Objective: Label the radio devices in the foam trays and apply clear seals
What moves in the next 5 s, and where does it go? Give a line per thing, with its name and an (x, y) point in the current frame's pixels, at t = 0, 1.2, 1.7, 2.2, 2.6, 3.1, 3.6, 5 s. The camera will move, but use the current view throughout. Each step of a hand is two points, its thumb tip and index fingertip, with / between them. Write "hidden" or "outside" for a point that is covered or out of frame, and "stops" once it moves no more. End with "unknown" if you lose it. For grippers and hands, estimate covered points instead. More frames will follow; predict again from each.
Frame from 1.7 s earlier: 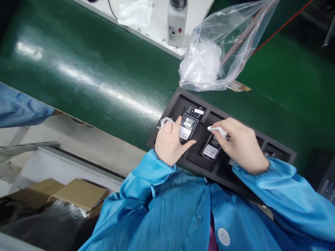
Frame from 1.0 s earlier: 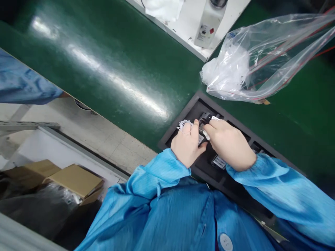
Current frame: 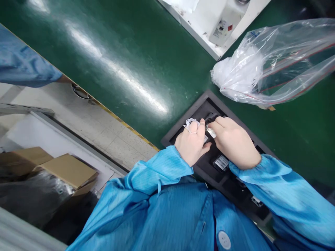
white wiping cloth: (211, 132) (231, 139) (217, 152) (221, 130) (215, 133) (212, 131) (218, 132) (243, 135)
bunch of clear seals: (192, 125) (192, 128) (185, 132) (188, 124) stops
left hand: (208, 142)/(203, 120) (218, 148)/(217, 133) (212, 143)/(202, 151) (208, 145)/(202, 120) (205, 144)/(202, 120) stops
right hand: (218, 132)/(212, 132) (227, 138)/(223, 138) (209, 154)/(212, 147) (218, 133)/(219, 129) (216, 132)/(214, 131) (216, 132)/(213, 131) (221, 132)/(219, 131) (234, 133)/(232, 132)

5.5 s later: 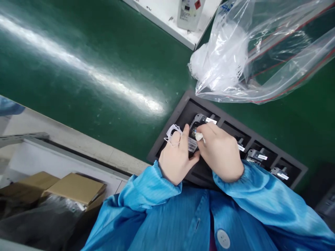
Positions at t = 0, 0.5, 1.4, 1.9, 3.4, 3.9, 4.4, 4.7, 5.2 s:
white wiping cloth: (199, 137) (225, 148) (164, 101) (212, 94) stops
bunch of clear seals: (173, 133) (174, 137) (220, 159) (268, 181) outside (334, 220) (310, 206) (304, 207) (300, 196)
clear rectangular seal: hidden hidden hidden hidden hidden hidden (301, 198) (314, 220) outside
left hand: (194, 150)/(188, 126) (205, 158)/(196, 132) (153, 97)/(155, 91) (285, 209)/(241, 193) outside/(321, 225) (326, 216)/(323, 224) (315, 202)/(324, 199) (313, 203)/(314, 199) (310, 200)/(309, 195)
right hand: (203, 136)/(199, 136) (225, 152)/(222, 149) (229, 197)/(233, 190) (284, 204)/(291, 201) (326, 212)/(326, 208) (307, 207)/(316, 210) (302, 203)/(311, 207) (309, 226)/(320, 233) outside

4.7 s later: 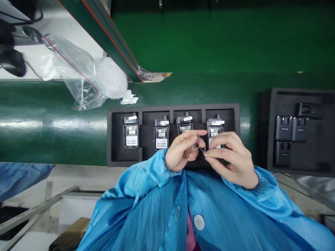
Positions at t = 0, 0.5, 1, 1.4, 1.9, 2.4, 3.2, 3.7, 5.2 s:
bunch of clear seals: (196, 143) (195, 136) (198, 130) (198, 131) (198, 131) (198, 133) (200, 128) (195, 141) (167, 132)
clear rectangular seal: (202, 149) (221, 153) (215, 131) (215, 132) (215, 132) (215, 134) (215, 133) (216, 134) hidden
left hand: (197, 136)/(205, 133) (201, 135)/(203, 132) (209, 148)/(213, 143) (208, 146)/(213, 138) (209, 147)/(213, 136) (210, 149)/(211, 137) (212, 145)/(212, 128) (186, 146)/(186, 159) (180, 145)/(183, 133)
right hand: (209, 157)/(208, 157) (232, 160)/(229, 160) (220, 132)/(219, 132) (224, 130)/(221, 130) (228, 130)/(224, 127) (225, 146)/(219, 138) (220, 144)/(220, 132) (220, 145)/(217, 137) (190, 128)/(189, 128)

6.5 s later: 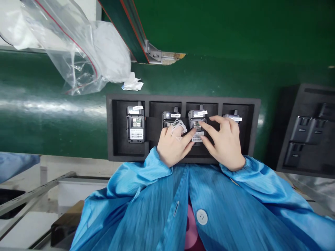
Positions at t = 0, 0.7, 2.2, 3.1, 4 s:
bunch of clear seals: (178, 126) (178, 122) (159, 154) (140, 136) (151, 137)
clear rectangular seal: hidden hidden (172, 148) (167, 131) (170, 129)
left hand: (192, 142)/(195, 129) (194, 138)/(194, 122) (153, 154)/(167, 158) (152, 144)/(159, 138) (161, 144)/(169, 133)
right hand: (204, 137)/(201, 123) (202, 137)/(203, 122) (180, 149)/(179, 149) (174, 130)/(175, 131) (181, 134)/(177, 127)

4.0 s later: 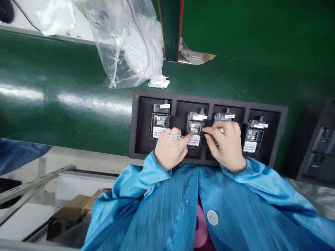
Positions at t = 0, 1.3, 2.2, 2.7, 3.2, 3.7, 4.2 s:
bunch of clear seals: (173, 136) (175, 127) (152, 130) (143, 136) (159, 153) (153, 158) (154, 153)
left hand: (184, 144)/(192, 133) (181, 133)/(190, 124) (172, 141)/(180, 135) (161, 148)/(163, 150) (142, 179)/(150, 177) (129, 185)/(142, 181) (127, 170)/(144, 171)
right hand: (207, 135)/(203, 128) (201, 146)/(197, 137) (205, 142)/(199, 132) (197, 143)/(191, 134) (175, 144)/(170, 139) (165, 150)/(168, 152) (166, 144)/(168, 146)

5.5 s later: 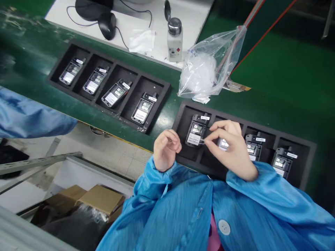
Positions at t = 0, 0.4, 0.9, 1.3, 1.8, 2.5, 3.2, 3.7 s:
bunch of clear seals: (170, 143) (175, 132) (177, 132) (178, 131) (179, 131) (180, 127) (181, 127) (156, 126)
clear rectangular seal: (199, 141) (195, 129) stops
left hand: (167, 137)/(176, 142) (186, 141)/(193, 132) (184, 141)/(193, 134) (184, 141)/(193, 131) (185, 141)/(194, 131) (188, 139)/(195, 126) (188, 138)/(193, 129) (178, 133)/(172, 128)
right hand: (207, 139)/(207, 142) (202, 129)/(201, 131) (204, 128)/(203, 129) (204, 128)/(203, 129) (205, 130)/(205, 126) (206, 141)/(203, 129) (205, 144)/(201, 135) (210, 141)/(204, 128)

